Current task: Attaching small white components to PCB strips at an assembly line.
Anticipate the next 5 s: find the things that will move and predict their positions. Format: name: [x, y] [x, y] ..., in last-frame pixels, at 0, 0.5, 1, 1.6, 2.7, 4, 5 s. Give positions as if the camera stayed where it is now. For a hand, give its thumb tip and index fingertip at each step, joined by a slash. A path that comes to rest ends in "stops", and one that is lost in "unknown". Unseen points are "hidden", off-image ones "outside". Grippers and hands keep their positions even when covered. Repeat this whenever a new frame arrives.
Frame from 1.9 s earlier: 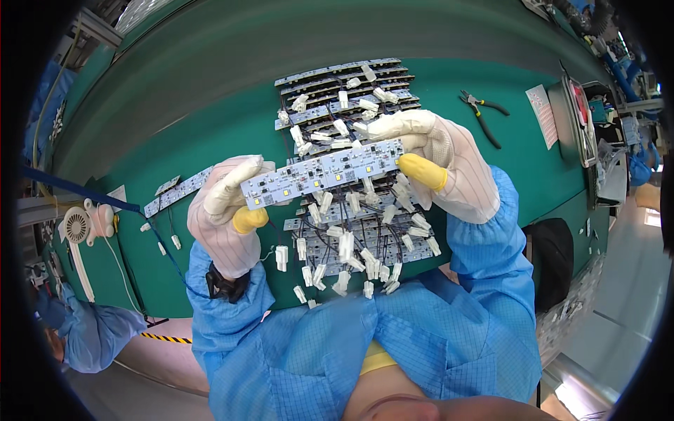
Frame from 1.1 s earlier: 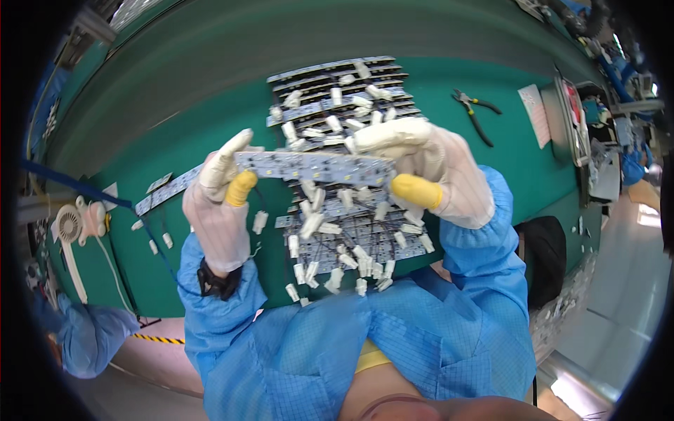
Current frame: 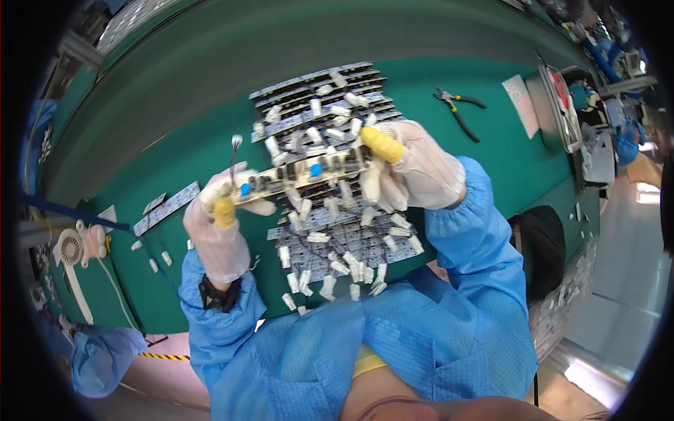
short LED circuit board strip: [300, 175] [167, 182] [163, 189] stops
long LED circuit board strip: [310, 77] [310, 77] [310, 77] [319, 157] [332, 169] [310, 164] [306, 163]
left hand: [229, 186]/[243, 167] [140, 196]/[144, 181] [176, 189]/[177, 160] [224, 184]/[261, 168] [261, 226]/[244, 177] [224, 192]/[217, 159] [225, 211]/[216, 159]
right hand: [369, 148]/[360, 166] [372, 177]/[351, 130] [367, 58]/[362, 48] [368, 148]/[364, 99] [409, 131]/[397, 109] [410, 157]/[381, 116] [397, 136]/[383, 104]

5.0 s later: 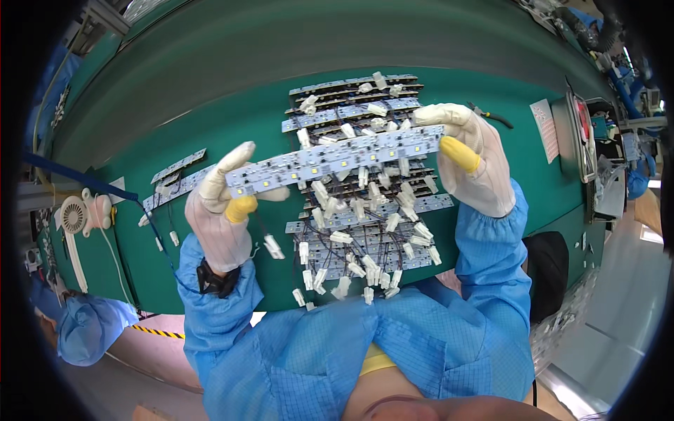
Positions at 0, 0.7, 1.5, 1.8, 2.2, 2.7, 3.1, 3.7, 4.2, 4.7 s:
long LED circuit board strip: [337, 158] [330, 163] [330, 158] [336, 149] [207, 132] [181, 156] stops
long LED circuit board strip: [353, 82] [353, 82] [353, 82] [353, 82] [353, 82] [353, 82] [355, 46] [332, 172] [351, 168] [348, 168]
left hand: [252, 198]/[244, 142] [240, 156]/[230, 132] [237, 164]/[246, 143] [228, 165]/[248, 146] [138, 155]/[145, 140] [136, 169]/[139, 138] [257, 165]/[306, 160] [277, 199]/[277, 158] [296, 218]/[276, 165] [273, 202]/[258, 158]
right hand: [434, 145]/[423, 111] [452, 185]/[407, 134] [440, 145]/[415, 140] [449, 124]/[420, 141] [449, 160]/[405, 113] [425, 67]/[417, 53] [418, 63]/[409, 56] [424, 144]/[411, 126] [447, 139]/[435, 124] [443, 150]/[435, 128]

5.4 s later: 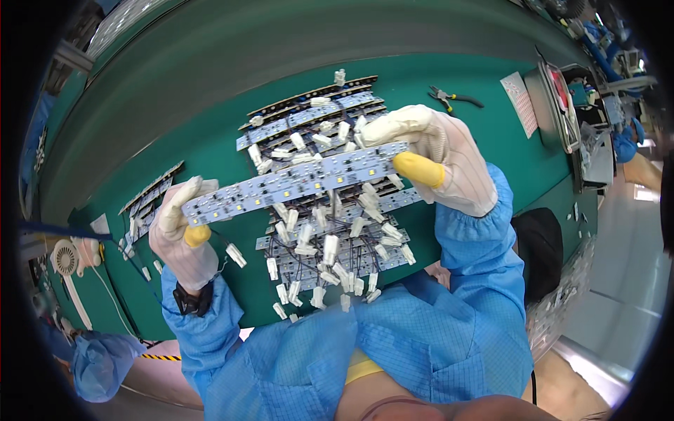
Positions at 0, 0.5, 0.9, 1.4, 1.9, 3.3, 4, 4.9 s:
long LED circuit board strip: [295, 182] [291, 172] [287, 178] [281, 175] [279, 173] [289, 166] [284, 165] [142, 180]
left hand: [204, 212]/[194, 178] [190, 193]/[193, 164] [210, 223]/[197, 179] [196, 203]/[189, 167] [206, 216]/[195, 171] [194, 203]/[218, 182] [192, 193]/[209, 167] [122, 182]/[118, 175]
right hand: [388, 167]/[372, 132] [386, 173]/[361, 128] [390, 148]/[371, 120] [387, 159]/[364, 130] [388, 133]/[369, 120] [400, 132]/[369, 136] [391, 143]/[371, 142] [394, 155]/[358, 123]

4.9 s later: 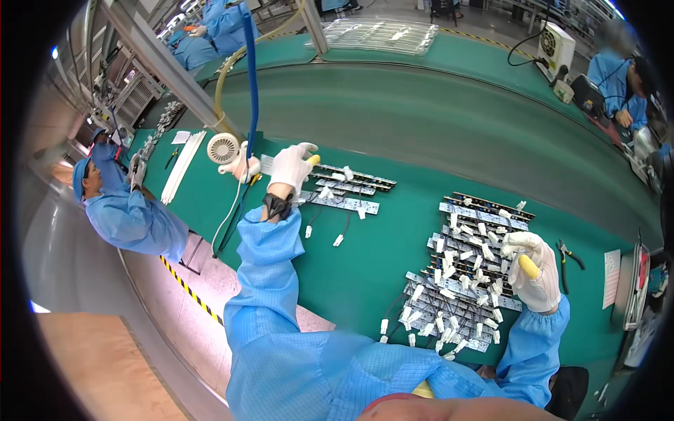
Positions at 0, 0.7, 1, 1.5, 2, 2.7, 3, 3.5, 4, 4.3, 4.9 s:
long LED circuit board strip: [326, 168] [352, 173] stops
long LED circuit board strip: [494, 204] [494, 204] [494, 204] [494, 204] [494, 204] [507, 178] [467, 230] [475, 236] [473, 242] [471, 241] [479, 241]
left hand: [314, 156]/[313, 149] [462, 193]/[466, 178] [484, 220]/[484, 208] [477, 212]/[479, 198] [465, 258]/[469, 237] [414, 211]/[436, 189] [423, 213]/[442, 210] [425, 232]/[436, 213] [424, 246]/[422, 214] [425, 240]/[420, 218] [436, 244]/[432, 221]
right hand: [529, 261]/[513, 237] [521, 255]/[507, 240] [544, 247]/[539, 220] [558, 241]/[569, 211] [540, 203]/[541, 183] [542, 209]/[540, 206] [505, 242]/[508, 231] [524, 239]/[522, 226] [526, 246]/[522, 233] [529, 245]/[520, 232] [531, 245]/[525, 233]

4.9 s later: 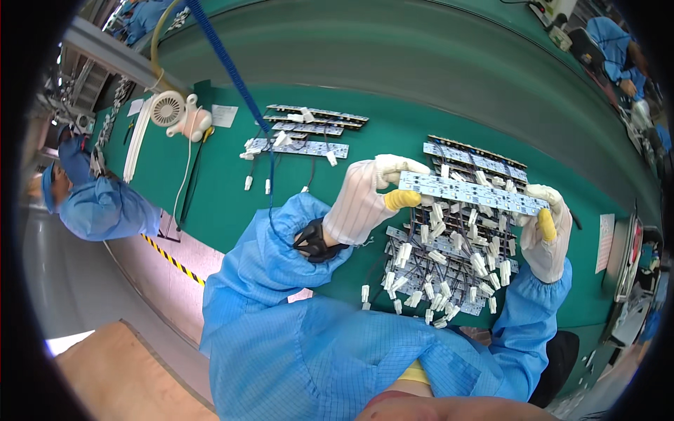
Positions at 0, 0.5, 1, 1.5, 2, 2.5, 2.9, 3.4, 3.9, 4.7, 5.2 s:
long LED circuit board strip: [476, 195] [473, 192] [476, 192] [474, 190] [474, 190] [475, 190] [473, 190] [447, 177] [434, 178] [428, 187] [428, 192]
left hand: [425, 198]/[418, 167] [423, 201]/[422, 172] [424, 201]/[419, 170] [422, 195]/[418, 169] [420, 191]/[418, 168] [419, 194]/[417, 170] [416, 190]/[411, 168] [390, 162]/[388, 151] [392, 164]/[390, 148] [381, 169]/[382, 149] [386, 174]/[388, 153]
right hand: [535, 204]/[528, 187] [539, 203]/[524, 189] [542, 200]/[526, 187] [538, 200]/[524, 184] [539, 197]/[522, 186] [538, 198]/[521, 185] [536, 200]/[522, 183] [554, 189]/[558, 164] [532, 264]/[549, 239] [551, 249]/[538, 274] [537, 220]/[527, 238]

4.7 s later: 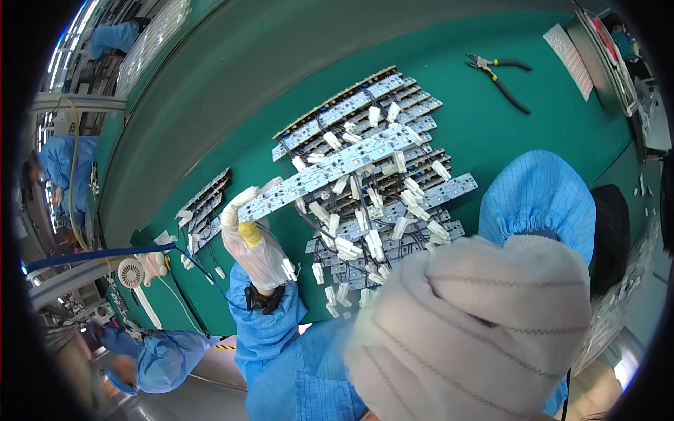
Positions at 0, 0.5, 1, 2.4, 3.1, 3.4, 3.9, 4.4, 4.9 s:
left hand: [243, 223]/[248, 190] [245, 228]/[251, 193] [248, 209]/[248, 191] [263, 196]/[259, 180] [254, 218]/[252, 193] [239, 204]/[245, 185] [245, 209]/[252, 190] [290, 233]/[270, 193] [295, 246]/[271, 199]
right hand: [394, 250]/[391, 301] [305, 243]/[326, 267] [276, 182]/[322, 179] unknown

